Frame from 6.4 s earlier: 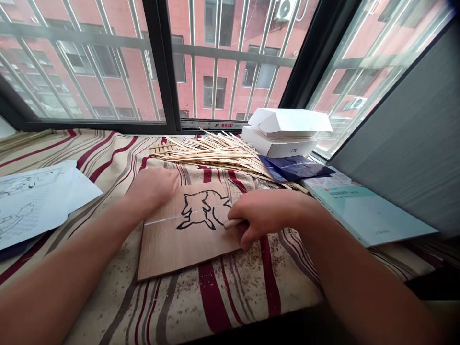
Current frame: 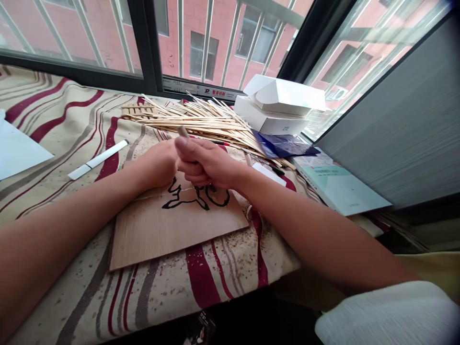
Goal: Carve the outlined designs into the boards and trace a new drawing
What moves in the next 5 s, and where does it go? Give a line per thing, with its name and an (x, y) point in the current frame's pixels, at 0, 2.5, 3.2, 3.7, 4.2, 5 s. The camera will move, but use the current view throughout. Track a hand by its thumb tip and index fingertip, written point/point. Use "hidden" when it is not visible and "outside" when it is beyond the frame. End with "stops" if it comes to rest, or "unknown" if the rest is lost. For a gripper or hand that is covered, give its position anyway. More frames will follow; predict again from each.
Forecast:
wooden board with black outlined drawing: hidden hidden hidden (172, 211) (159, 194) (166, 197)
slim carving knife: (188, 149) (196, 147) (190, 150) (184, 234) (189, 202) (174, 127)
right hand: (166, 140)/(191, 161) (172, 132)/(190, 158) (180, 130)/(196, 156) (188, 267)/(196, 239) (195, 219)/(200, 210) (149, 105)/(175, 130)

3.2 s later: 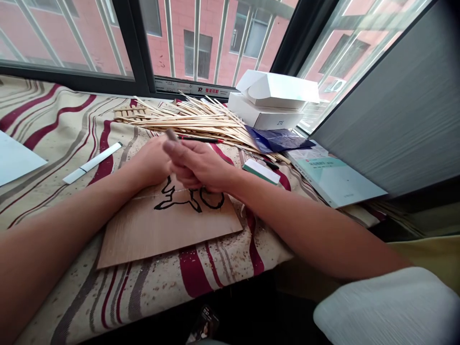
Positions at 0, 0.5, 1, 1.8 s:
wooden board with black outlined drawing: hidden (166, 211) (153, 194) (161, 198)
slim carving knife: (178, 149) (176, 231) (181, 201) (160, 127)
right hand: (165, 130)/(184, 155) (180, 263)/(188, 235) (188, 217)/(192, 207) (130, 107)/(162, 130)

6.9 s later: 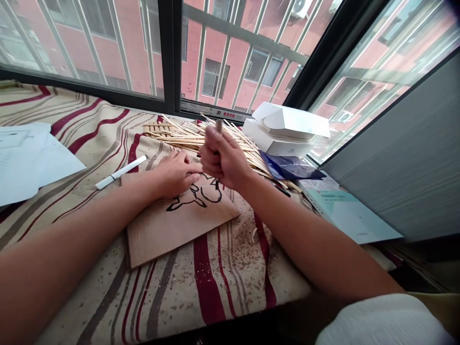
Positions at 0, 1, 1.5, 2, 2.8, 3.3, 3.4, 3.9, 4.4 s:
slim carving knife: (218, 146) (224, 176) stops
left hand: (198, 175)/(201, 172) (200, 165)/(195, 166) (217, 155)/(222, 152) (199, 155)/(196, 152) (192, 169)/(198, 166) (193, 172)/(199, 169) (193, 172)/(199, 169) (194, 172)/(199, 174) (194, 173)/(201, 174)
right hand: (198, 126)/(213, 147) (236, 164)/(230, 158) (267, 121)/(203, 118) (254, 196)/(246, 188) (247, 221)/(231, 207) (240, 224)/(223, 205) (239, 224)/(222, 205) (238, 227)/(222, 206) (233, 233)/(219, 209)

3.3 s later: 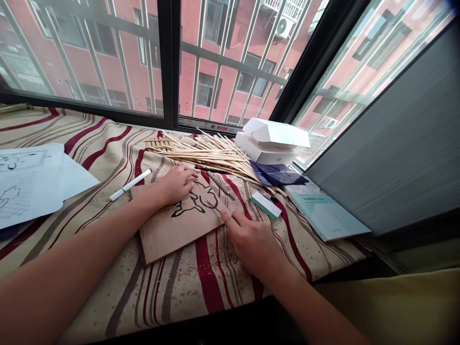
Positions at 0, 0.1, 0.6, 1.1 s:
right hand: (234, 226)/(220, 211) (233, 225)/(219, 210) (232, 229)/(218, 211) (229, 233)/(216, 214)

